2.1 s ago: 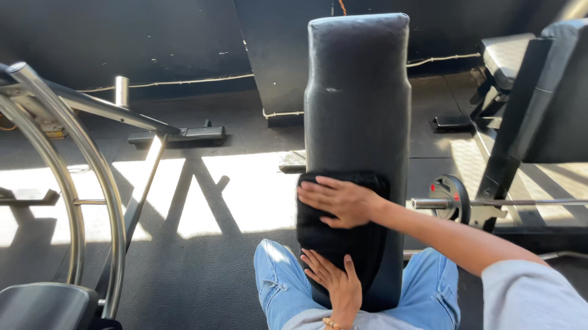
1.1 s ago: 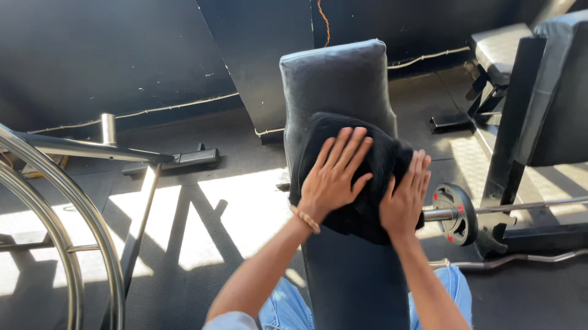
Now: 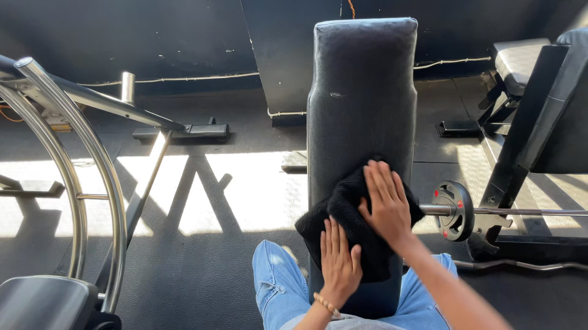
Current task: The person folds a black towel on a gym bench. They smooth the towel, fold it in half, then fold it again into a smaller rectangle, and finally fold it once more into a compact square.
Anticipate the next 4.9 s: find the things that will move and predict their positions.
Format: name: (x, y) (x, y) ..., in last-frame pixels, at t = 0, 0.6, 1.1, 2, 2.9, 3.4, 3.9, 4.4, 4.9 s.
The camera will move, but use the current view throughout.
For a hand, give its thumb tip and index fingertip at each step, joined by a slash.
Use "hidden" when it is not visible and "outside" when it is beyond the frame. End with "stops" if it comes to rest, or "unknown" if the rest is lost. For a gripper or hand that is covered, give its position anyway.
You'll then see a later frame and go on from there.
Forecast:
black towel: (356, 220) (362, 124) (361, 167) (368, 142) (345, 231) (367, 161) (364, 152) (357, 197) (373, 132)
left hand: (358, 251)/(342, 226) (360, 133)/(349, 108) (374, 219)/(348, 200) (362, 150)/(349, 125) (330, 240)/(334, 213) (357, 177)/(347, 152) (377, 203)/(360, 187) (349, 193)/(356, 166) (378, 180)/(355, 161)
right hand: (366, 201)/(367, 173) (376, 97)/(382, 60) (347, 146)/(327, 122) (399, 108)/(416, 74) (350, 226)/(356, 198) (376, 139)/(375, 104) (341, 127)/(321, 101) (367, 201)/(384, 179) (363, 96)/(354, 57)

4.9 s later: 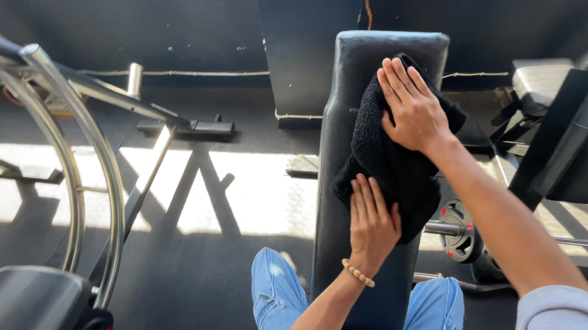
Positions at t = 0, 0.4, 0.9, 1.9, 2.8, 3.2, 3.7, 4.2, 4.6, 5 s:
black towel: (395, 156) (392, 184) (363, 291) (382, 115) (368, 179) (376, 181) stops
left hand: (396, 207)/(373, 184) (399, 246)/(374, 222) (341, 312)/(334, 280) (345, 101)/(329, 76) (319, 182)/(307, 181) (315, 190)/(306, 197) (313, 196)/(305, 199) stops
right hand: (386, 116)/(381, 75) (369, 150)/(350, 119) (385, 277)/(402, 252) (424, 83)/(455, 64) (435, 213)/(428, 206) (449, 200)/(446, 203) (447, 191)/(450, 188) (454, 196)/(453, 193) (464, 196)/(463, 187) (454, 201)/(463, 184)

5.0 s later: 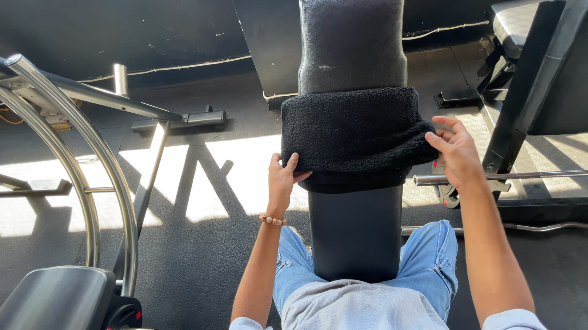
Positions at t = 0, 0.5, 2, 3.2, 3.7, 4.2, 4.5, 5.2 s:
black towel: (354, 138) (354, 140) (355, 156) (390, 143) (392, 199) (353, 101) (352, 104) (349, 82)
left hand: (296, 158)/(293, 163) (296, 160)/(294, 165) (295, 158)/(294, 163) (278, 181)/(267, 175) (276, 168)/(271, 163) (302, 135)/(325, 112) (343, 85)/(345, 52) (335, 66)/(330, 39)
right hand: (428, 141)/(435, 125) (423, 138)/(429, 126) (418, 178)/(416, 173) (495, 159)/(569, 114) (496, 134)/(491, 134) (409, 121)/(398, 112) (361, 87)/(373, 51) (365, 66)/(386, 31)

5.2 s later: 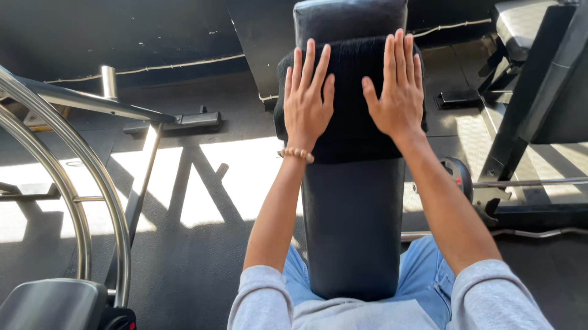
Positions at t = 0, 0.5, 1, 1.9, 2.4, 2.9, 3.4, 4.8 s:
black towel: (350, 99) (353, 256) (352, 227) (349, 38) (350, 148) (354, 246) (355, 263) (355, 240)
left hand: (334, 82)/(329, 53) (329, 253)/(298, 237) (314, 217)/(295, 205) (304, 20)/(286, 28) (309, 141)/(291, 137) (317, 242)/(301, 229) (349, 272)/(349, 294) (351, 242)/(355, 259)
right hand: (367, 82)/(391, 44) (377, 251)/(416, 231) (379, 213)/(406, 203) (384, 9)/(417, 17) (381, 136)/(416, 126) (381, 241)/(409, 226) (382, 267)/(376, 279) (368, 239)/(359, 257)

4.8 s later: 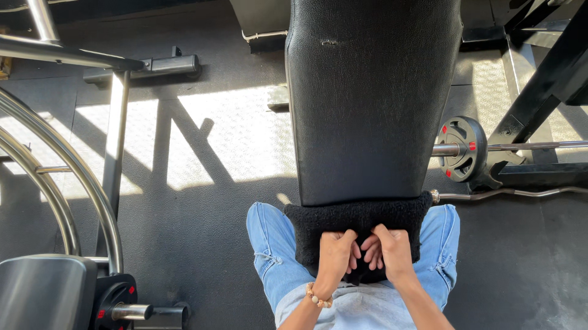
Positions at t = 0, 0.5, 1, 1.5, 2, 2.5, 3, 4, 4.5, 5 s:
black towel: (359, 237) (364, 174) (368, 144) (362, 223) (360, 246) (361, 220) (375, 79) (360, 217) (359, 223) (359, 229)
left hand: (355, 241)/(360, 263) (365, 176)/(374, 200) (368, 145)/(374, 173) (347, 230)/(352, 255) (351, 250)/(359, 270) (358, 222)/(362, 244) (374, 62)/(379, 89) (338, 227)/(333, 253) (330, 235)/(331, 259) (348, 240)/(353, 263)
right hand: (374, 233)/(363, 253) (386, 165)/(371, 188) (387, 132)/(374, 158) (378, 218)/(371, 240) (373, 235)/(361, 254) (373, 212)/(362, 235) (395, 50)/(381, 83) (397, 218)/(389, 237) (396, 223)/(384, 240) (369, 230)/(357, 249)

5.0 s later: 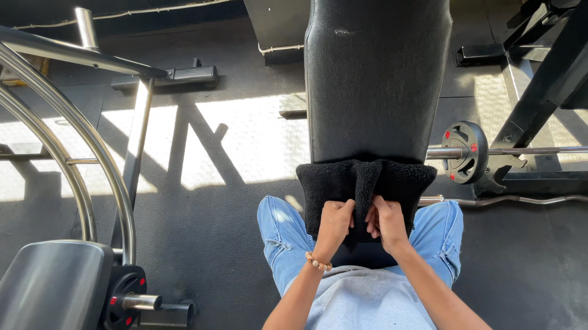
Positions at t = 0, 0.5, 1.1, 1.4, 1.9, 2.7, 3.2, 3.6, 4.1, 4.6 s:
black towel: (364, 202) (369, 153) (378, 35) (373, 141) (368, 226) (367, 226) (371, 227) (368, 223) stops
left hand: (354, 210)/(358, 230) (357, 158)/(358, 180) (364, 45)/(366, 74) (358, 154)/(360, 176) (357, 234)/(358, 255) (350, 203)/(360, 243) (369, 208)/(361, 244) (360, 211)/(361, 243) (363, 207)/(362, 242) (355, 216)/(357, 242)
right hand: (373, 205)/(362, 222) (382, 157)/(372, 177) (393, 30)/(383, 58) (387, 142)/(379, 164) (381, 227)/(373, 245) (361, 201)/(365, 229) (391, 219)/(394, 240) (371, 196)/(386, 225) (373, 228)/(376, 245) (374, 218)/(374, 246)

